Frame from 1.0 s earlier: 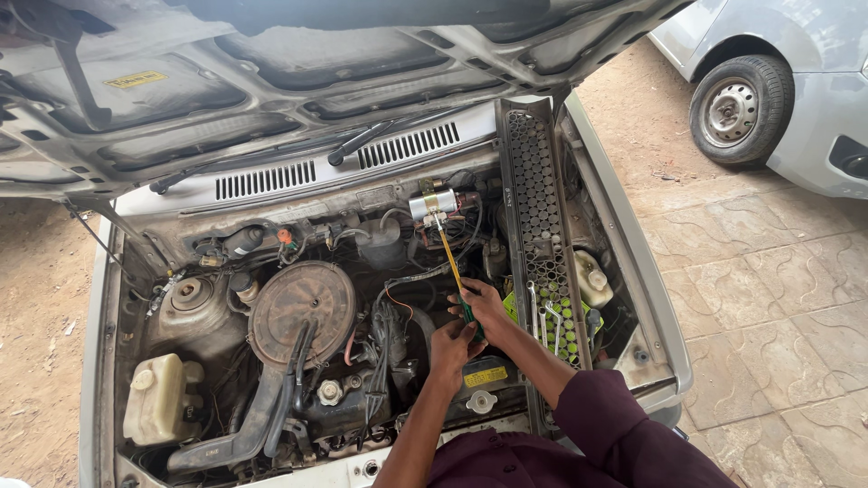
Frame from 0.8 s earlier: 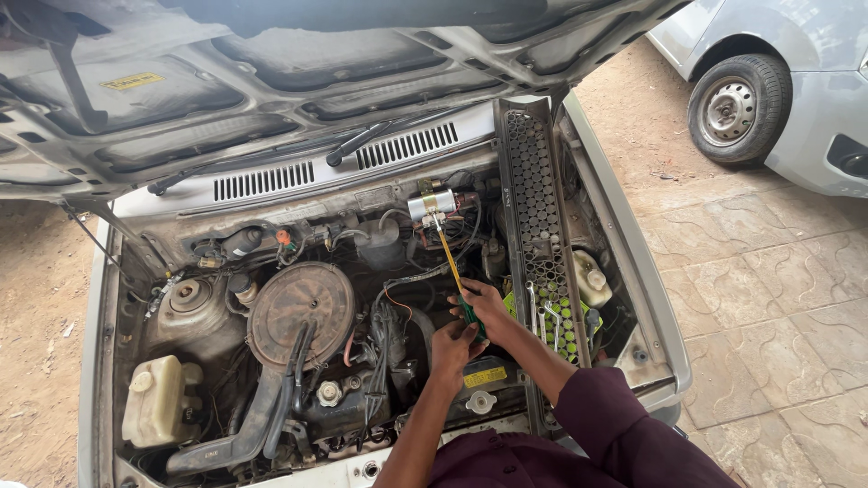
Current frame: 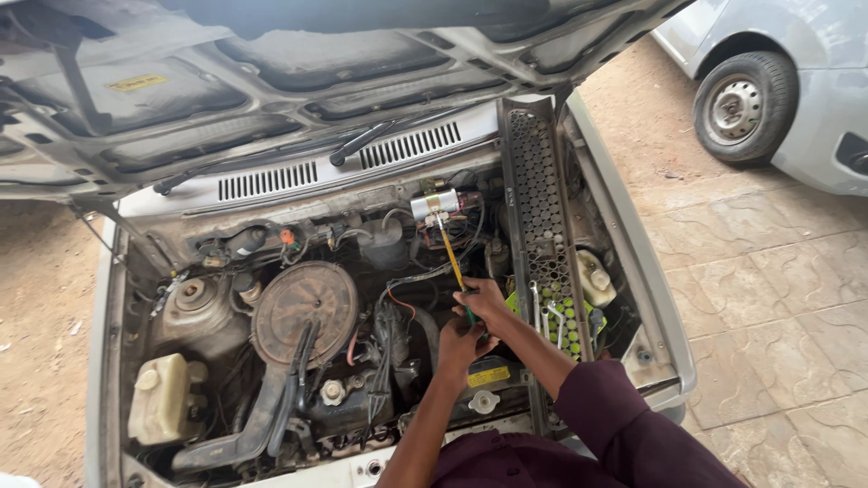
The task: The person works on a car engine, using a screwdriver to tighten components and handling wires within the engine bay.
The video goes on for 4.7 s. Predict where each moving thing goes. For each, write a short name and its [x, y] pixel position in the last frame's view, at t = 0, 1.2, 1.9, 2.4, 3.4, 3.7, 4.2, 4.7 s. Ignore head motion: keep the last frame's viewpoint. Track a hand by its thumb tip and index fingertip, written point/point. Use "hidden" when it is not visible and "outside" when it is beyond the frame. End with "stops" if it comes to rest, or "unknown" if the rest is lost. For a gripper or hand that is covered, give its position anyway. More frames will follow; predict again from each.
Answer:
left hand: [479, 323]/[480, 328] [473, 320]/[478, 325] [479, 321]/[477, 319] [482, 322]/[476, 323] [473, 316]/[485, 322] [470, 317]/[486, 320] [482, 313]/[497, 317] [494, 305]/[501, 310]
right hand: [457, 295]/[465, 279] [460, 287]/[457, 280] [469, 283]/[465, 280] [462, 291]/[470, 284] [464, 282]/[458, 286] [460, 286]/[459, 289] [470, 282]/[469, 282] [483, 269]/[473, 278]

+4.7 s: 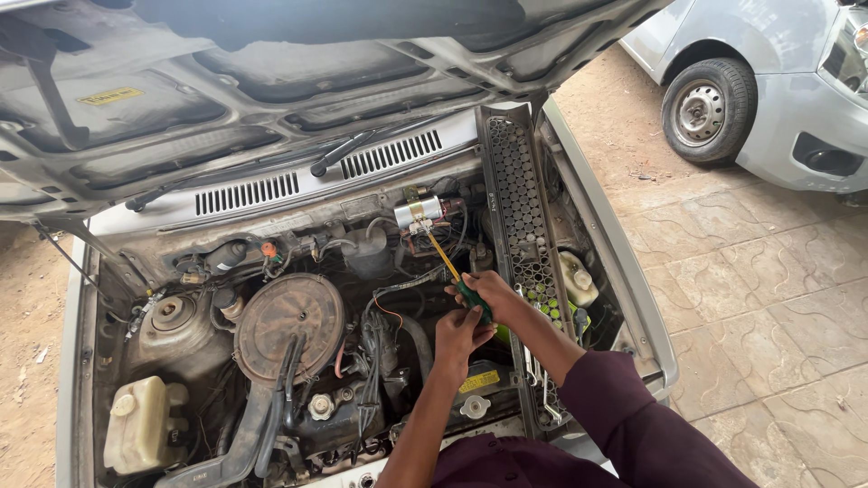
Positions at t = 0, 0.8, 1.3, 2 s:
left hand: [478, 308]/[484, 313] [469, 315]/[474, 320] [465, 317]/[474, 323] [467, 324]/[475, 330]
right hand: [465, 273]/[455, 282] [448, 284]/[446, 291] [446, 286]/[445, 295] [448, 289]/[448, 306]

